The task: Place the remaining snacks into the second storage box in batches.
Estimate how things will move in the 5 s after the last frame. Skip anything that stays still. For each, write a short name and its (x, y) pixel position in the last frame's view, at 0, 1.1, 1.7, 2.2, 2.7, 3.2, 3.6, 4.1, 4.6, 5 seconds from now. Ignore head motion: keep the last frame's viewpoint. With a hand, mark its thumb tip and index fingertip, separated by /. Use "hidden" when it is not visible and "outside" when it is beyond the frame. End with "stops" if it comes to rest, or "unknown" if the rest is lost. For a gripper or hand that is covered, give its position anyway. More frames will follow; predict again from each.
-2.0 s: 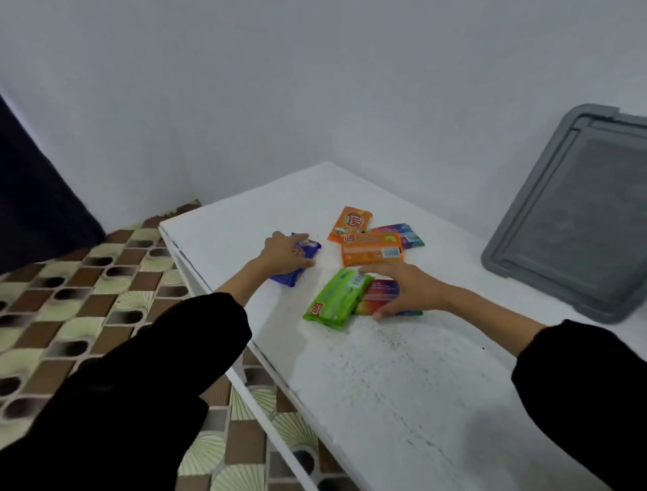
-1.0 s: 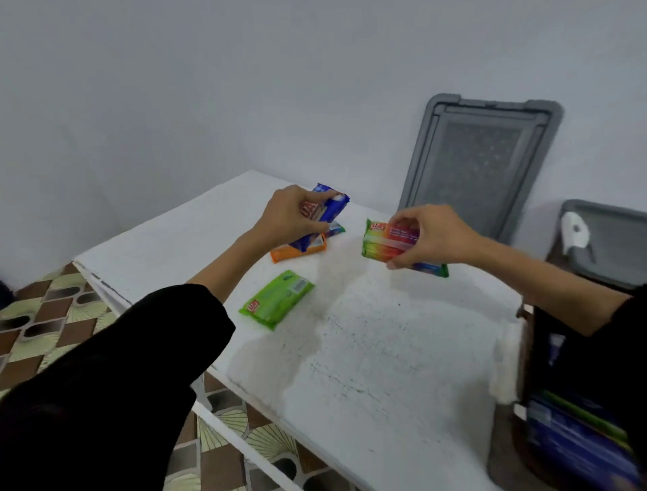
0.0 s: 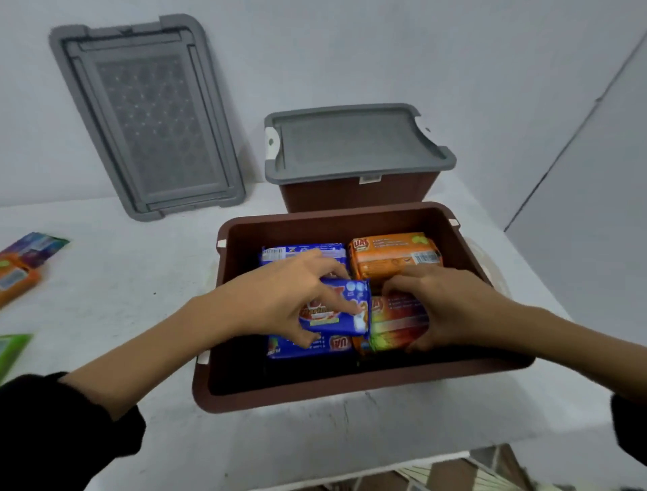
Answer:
blue snack packet: (321, 308) (314, 327) (311, 327) (311, 327) (311, 327) (311, 327) (311, 327) (311, 327) hidden hidden
rainbow snack packet: (412, 321) (402, 322) (398, 319) (398, 319) (398, 319) (398, 319) (398, 319) hidden hidden hidden
orange snack packet with large logo: outside outside outside outside outside outside (106, 196) (299, 308) (325, 328) (325, 325)
orange snack packet with barcode: (8, 281) (8, 281) (8, 281) (8, 281) outside (45, 264) (237, 214) (405, 318) (410, 328) (408, 325)
left hand: (325, 333)/(369, 303) (332, 343)/(365, 308) (201, 231)/(219, 216) outside outside outside (129, 207)/(146, 154) (315, 336)/(366, 294) (310, 378)/(350, 320) (332, 366)/(354, 316)
right hand: (393, 345)/(367, 284) (379, 343)/(351, 299) (267, 267)/(250, 248) (16, 254)/outside outside (29, 280)/outside (200, 256)/(126, 190) (413, 346)/(349, 276) (432, 381)/(387, 317) (395, 362)/(355, 307)

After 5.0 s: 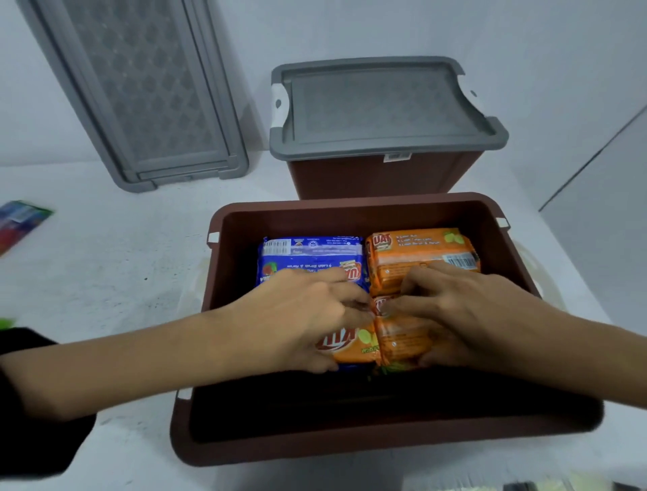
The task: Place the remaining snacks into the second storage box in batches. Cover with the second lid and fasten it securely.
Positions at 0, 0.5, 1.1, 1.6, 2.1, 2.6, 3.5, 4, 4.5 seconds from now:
orange snack packet with barcode: (425, 330) (433, 314) (433, 314) (433, 314) (433, 314) (433, 314) hidden hidden hidden
green snack packet: outside outside outside outside outside (266, 283) (322, 324) stops
rainbow snack packet: (14, 224) (14, 224) (4, 232) (35, 237) (91, 147) (423, 267) (433, 325) (433, 317) (433, 317)
left hand: (338, 392)/(367, 330) (82, 236)/(94, 212) (4, 354)/outside (3, 351)/outside (1, 300)/(38, 218) (284, 339)/(347, 262) (345, 366)/(370, 320) (351, 294)/(363, 264) (137, 93)/outside
right hand: (412, 393)/(369, 320) (123, 241)/(106, 217) (5, 272)/outside outside (5, 186)/outside (380, 306)/(337, 211) (402, 355)/(363, 283) (363, 308)/(341, 263) (180, 112)/(153, 18)

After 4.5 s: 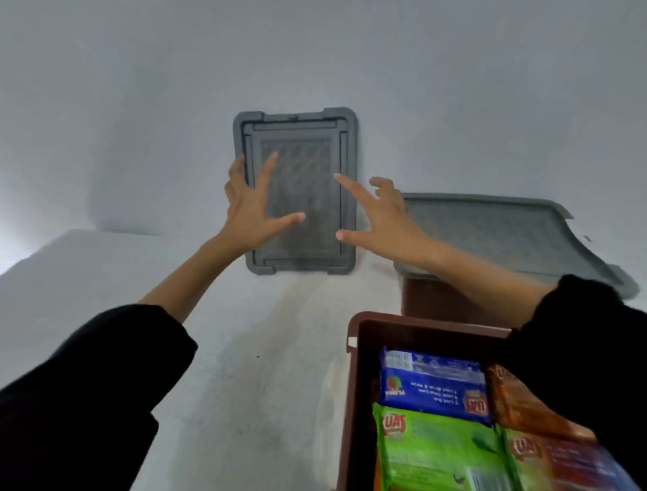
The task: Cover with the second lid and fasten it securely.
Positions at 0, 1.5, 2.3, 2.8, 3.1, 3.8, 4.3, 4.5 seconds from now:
gray plastic lid: (297, 190) (477, 360) (513, 478) (515, 468) (527, 467) (510, 432) (506, 438) (493, 429)
left hand: (309, 215)/(276, 154) (425, 385)/(376, 269) (527, 425)/(502, 334) (495, 476)/(450, 374) outside/(468, 434) (480, 444)/(429, 347) (503, 483)/(430, 348) (436, 420)/(388, 332)
right hand: (336, 232)/(335, 171) (546, 396)/(564, 286) outside/(617, 445) (609, 490)/(579, 392) (624, 429)/(627, 350) (633, 448)/(632, 383) (601, 449)/(612, 385) (586, 456)/(608, 386)

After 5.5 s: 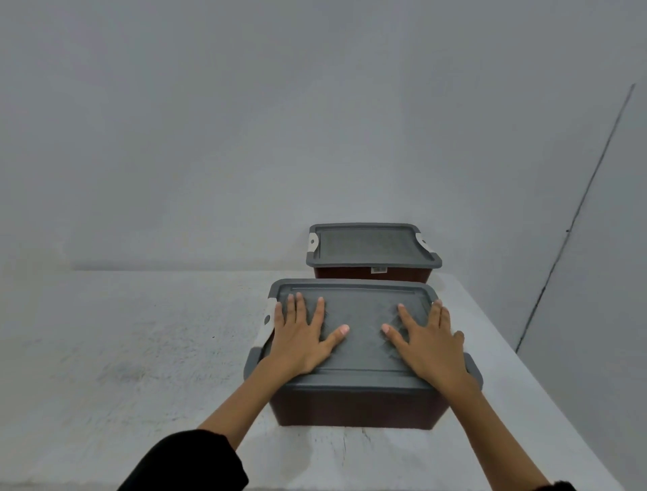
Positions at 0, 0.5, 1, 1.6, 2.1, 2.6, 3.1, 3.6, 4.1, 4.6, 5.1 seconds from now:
gray plastic lid: (360, 329) (359, 331) (329, 338) (223, 320) (220, 318) (211, 312) (211, 292) (225, 268) (240, 244) stops
brown storage box: (360, 398) (360, 400) (321, 408) (206, 386) (198, 384) (186, 372) (185, 346) (202, 310) (224, 275) stops
left hand: (342, 326)/(320, 293) (305, 314)/(294, 289) (269, 317)/(266, 290) (170, 310)/(172, 287) (216, 317)/(218, 293) (205, 294)/(196, 320) (194, 273)/(190, 296) (210, 249)/(209, 268) (231, 227)/(236, 231) (235, 231)/(238, 228) (223, 253)/(226, 247)
right hand: (385, 324)/(401, 297) (406, 311)/(410, 289) (371, 327)/(383, 295) (258, 312)/(282, 283) (242, 315)/(251, 299) (233, 300)/(244, 304) (242, 277)/(254, 294) (254, 253)/(263, 260) (264, 233)/(272, 231) (262, 235)/(271, 230) (257, 252)/(268, 252)

